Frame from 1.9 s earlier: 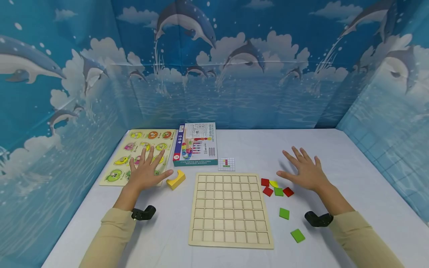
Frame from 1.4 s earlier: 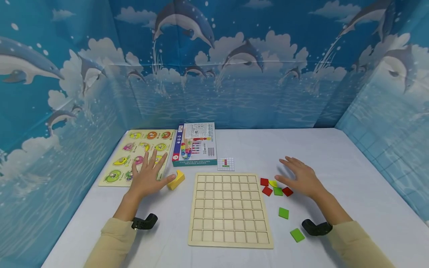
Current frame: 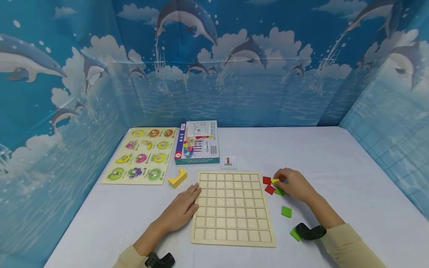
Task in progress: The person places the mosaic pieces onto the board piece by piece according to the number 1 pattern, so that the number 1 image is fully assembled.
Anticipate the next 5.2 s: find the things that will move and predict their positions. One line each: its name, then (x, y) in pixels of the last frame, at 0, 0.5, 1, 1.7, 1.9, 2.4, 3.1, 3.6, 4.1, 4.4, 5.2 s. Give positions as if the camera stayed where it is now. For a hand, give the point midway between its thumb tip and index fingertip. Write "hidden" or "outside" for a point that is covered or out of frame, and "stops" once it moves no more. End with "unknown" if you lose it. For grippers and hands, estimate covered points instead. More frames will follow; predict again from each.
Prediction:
yellow triangular mosaic tile: (275, 181) (272, 179) (262, 176) (238, 179) (232, 181) (223, 182) stops
right hand: (280, 182) (278, 179) (267, 175) (244, 176) (239, 177) (231, 178) (227, 181) (227, 183) (228, 183) (228, 183) (233, 178)

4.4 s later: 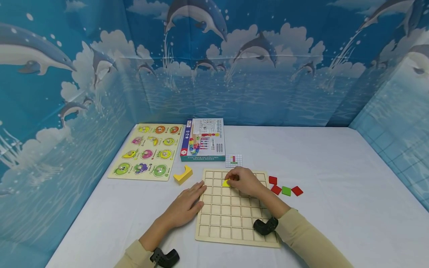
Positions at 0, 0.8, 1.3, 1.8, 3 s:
right hand: (233, 182) (238, 177) (257, 173) (269, 173) (280, 179)

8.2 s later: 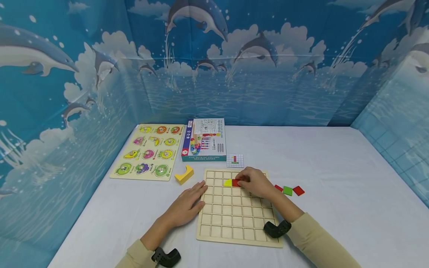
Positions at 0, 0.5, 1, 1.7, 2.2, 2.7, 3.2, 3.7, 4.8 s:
right hand: (244, 181) (251, 180) (260, 180) (278, 178) (290, 179) (300, 181) (303, 186) (302, 190) (297, 189)

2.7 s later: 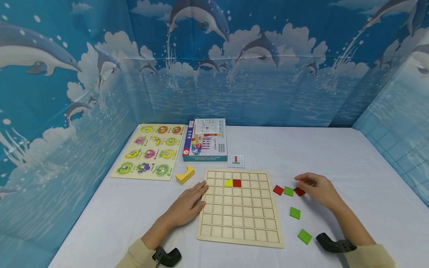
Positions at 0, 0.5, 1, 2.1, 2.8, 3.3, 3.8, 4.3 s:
red square mosaic tile: (299, 191) (299, 192) (299, 191) (295, 190) (281, 189) (269, 190) (257, 191) (247, 192)
right hand: (301, 182) (304, 186) (303, 191) (298, 190) (284, 189) (272, 191) (262, 192) (250, 193)

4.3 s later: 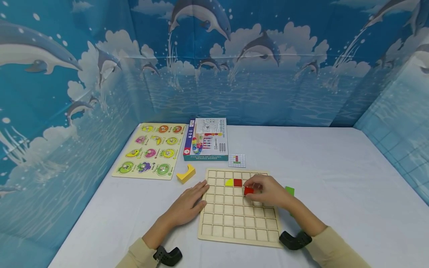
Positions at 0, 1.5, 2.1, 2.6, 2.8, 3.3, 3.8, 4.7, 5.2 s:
red square mosaic tile: (249, 191) (238, 190) stops
right hand: (252, 192) (241, 192) (241, 193) (242, 192) (245, 192) (258, 189) (273, 186) (283, 188) (283, 190)

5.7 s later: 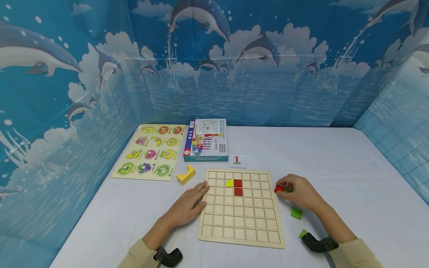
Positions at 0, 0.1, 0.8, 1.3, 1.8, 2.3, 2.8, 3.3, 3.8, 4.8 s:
red square mosaic tile: (280, 188) (279, 188) (269, 188) (257, 191) (248, 194) (242, 198) (240, 200) stops
right hand: (283, 189) (283, 189) (272, 189) (261, 191) (252, 196) (247, 199) (243, 202) (243, 204) (244, 204) (254, 199)

